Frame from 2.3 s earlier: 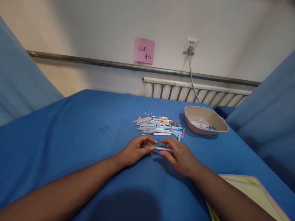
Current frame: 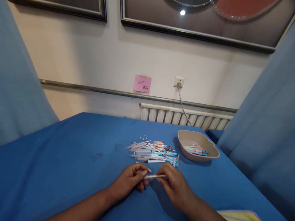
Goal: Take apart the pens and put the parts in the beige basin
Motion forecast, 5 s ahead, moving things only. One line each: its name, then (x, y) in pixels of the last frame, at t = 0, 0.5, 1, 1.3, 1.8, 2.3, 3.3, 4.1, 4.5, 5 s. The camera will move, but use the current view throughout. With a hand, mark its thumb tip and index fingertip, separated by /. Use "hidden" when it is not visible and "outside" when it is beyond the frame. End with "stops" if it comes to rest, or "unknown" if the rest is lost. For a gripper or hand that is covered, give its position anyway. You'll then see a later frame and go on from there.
left hand: (150, 171)/(150, 173) (153, 182)/(152, 184) (152, 183)/(153, 180) (151, 179)/(153, 174) (148, 179)/(153, 175) (147, 178)/(153, 175) (145, 179)/(152, 176) (144, 179)/(151, 175) stops

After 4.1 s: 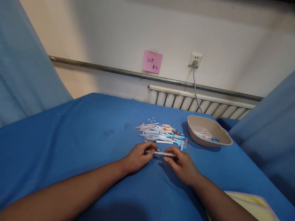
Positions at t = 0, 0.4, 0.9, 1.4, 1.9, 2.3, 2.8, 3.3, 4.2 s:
pale pink pen: (160, 153) (159, 153) (160, 152) (159, 152) (162, 147) (164, 146) (164, 147) (162, 148) (150, 140)
left hand: (151, 155)/(158, 152) (151, 155)/(158, 151) (150, 154)/(157, 151) (150, 153)/(157, 150) (157, 151)/(160, 152) (158, 150)/(160, 154) (158, 147)/(160, 151) (157, 143)/(160, 150) (152, 138)/(152, 142)
right hand: (166, 158)/(164, 156) (167, 157)/(164, 155) (166, 157)/(163, 155) (166, 156)/(163, 154) (178, 139)/(172, 143) (176, 140)/(175, 145) (176, 140)/(176, 148) (175, 139)/(175, 150) (176, 141)/(172, 150)

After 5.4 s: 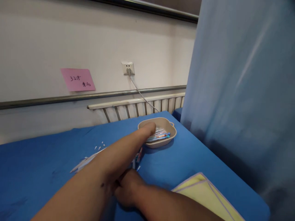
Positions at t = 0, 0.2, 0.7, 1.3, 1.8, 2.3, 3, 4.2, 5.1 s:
peach pen barrel: (69, 214) (69, 214) (69, 214) (69, 214) (69, 214) (69, 214) (69, 214) (80, 216) (83, 211)
blue pen clicker: hidden hidden (135, 179) hidden hidden (112, 199) (111, 199) (98, 208) (103, 197)
right hand: (109, 185)/(105, 180) (111, 185)/(110, 187) (137, 150)/(137, 156) (135, 187)/(139, 181) (124, 201)/(120, 199) (124, 195)/(121, 194) (124, 192)/(123, 191) (117, 200)/(116, 197) (125, 184)/(123, 184)

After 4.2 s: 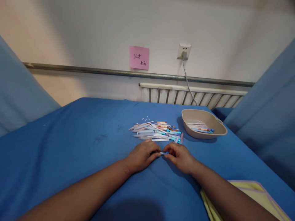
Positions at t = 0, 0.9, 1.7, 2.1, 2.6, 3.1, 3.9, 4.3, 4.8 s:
peach pen barrel: (156, 152) (154, 150) (154, 150) (157, 147) (149, 142) (153, 144) (153, 151) (150, 142) (151, 143)
blue pen clicker: (165, 153) (169, 148) (171, 155) stops
white ink refill: (160, 140) (160, 140) (161, 148) (164, 144) (168, 145) (176, 138) (171, 143) stops
left hand: (161, 154)/(162, 155) (157, 152)/(157, 143) (153, 152)/(156, 147) (159, 149)/(160, 147) (151, 136)/(151, 136) (157, 144)/(156, 144) (156, 153)/(153, 155) (159, 147)/(155, 151) (159, 148)/(155, 152)
right hand: (165, 156)/(164, 154) (170, 148)/(168, 148) (167, 152)/(166, 149) (167, 146)/(167, 141) (175, 136)/(175, 142) (186, 131)/(183, 137) (180, 135)/(178, 139) stops

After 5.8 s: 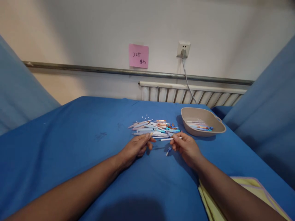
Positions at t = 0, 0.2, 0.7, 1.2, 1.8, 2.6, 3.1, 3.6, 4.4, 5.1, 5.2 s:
peach pen barrel: (148, 138) (151, 139) (153, 142) (159, 154) (151, 163) (148, 146) (148, 147) (147, 150) (153, 147) (155, 150) (154, 152)
white ink refill: (170, 139) (172, 136) (169, 139) (167, 145) (163, 153) (154, 134) (154, 137) (155, 138) (160, 141) hidden hidden
light blue pen barrel: hidden hidden hidden (174, 138) (174, 138) (174, 138) (173, 139) (169, 137) (172, 138) (167, 145) (165, 148)
left hand: (151, 134)/(155, 142) (153, 136)/(156, 144) (156, 143)/(157, 148) (161, 150)/(163, 161) (162, 154)/(164, 158) (153, 141)/(154, 141) (154, 141)/(155, 141) (155, 142)/(157, 142) (158, 147)/(158, 147) (160, 153)/(161, 151) (161, 154)/(162, 151)
right hand: (174, 135)/(173, 139) (177, 132)/(177, 137) (174, 135)/(174, 139) (164, 150)/(157, 145) (166, 150)/(158, 141) (181, 136)/(178, 135) (176, 141)/(175, 140) (170, 141)/(171, 140) (175, 136)/(172, 138) (170, 145)/(167, 146) (169, 148)/(166, 148)

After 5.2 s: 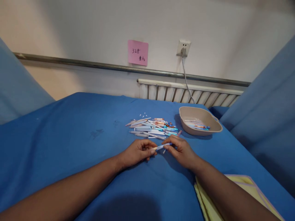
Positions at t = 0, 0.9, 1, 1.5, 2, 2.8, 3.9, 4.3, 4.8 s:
peach pen barrel: (151, 150) (151, 153) (152, 155) (151, 153) (150, 153) (152, 154) (150, 160) (145, 147) (148, 142)
light blue pen barrel: (163, 146) (163, 151) (159, 153) (164, 152) (163, 153) (166, 149) (168, 142) (157, 132) (160, 136)
translucent pink pen cap: (180, 133) (180, 133) (180, 133) (180, 133) (180, 133) (180, 133) (180, 133) (179, 133) (173, 134)
left hand: (158, 152)/(159, 150) (159, 155)/(160, 154) (160, 156)/(160, 153) (159, 156)/(160, 151) (159, 156)/(160, 148) (159, 155)/(160, 156) (159, 148)/(159, 148) (153, 138)/(151, 140) (155, 143)/(153, 142)
right hand: (166, 146)/(163, 146) (161, 153)/(162, 153) (161, 152)/(162, 155) (160, 154)/(161, 151) (161, 155)/(161, 153) (159, 155)/(157, 152) (162, 143)/(163, 148) (179, 135)/(180, 135) (173, 135)/(173, 136)

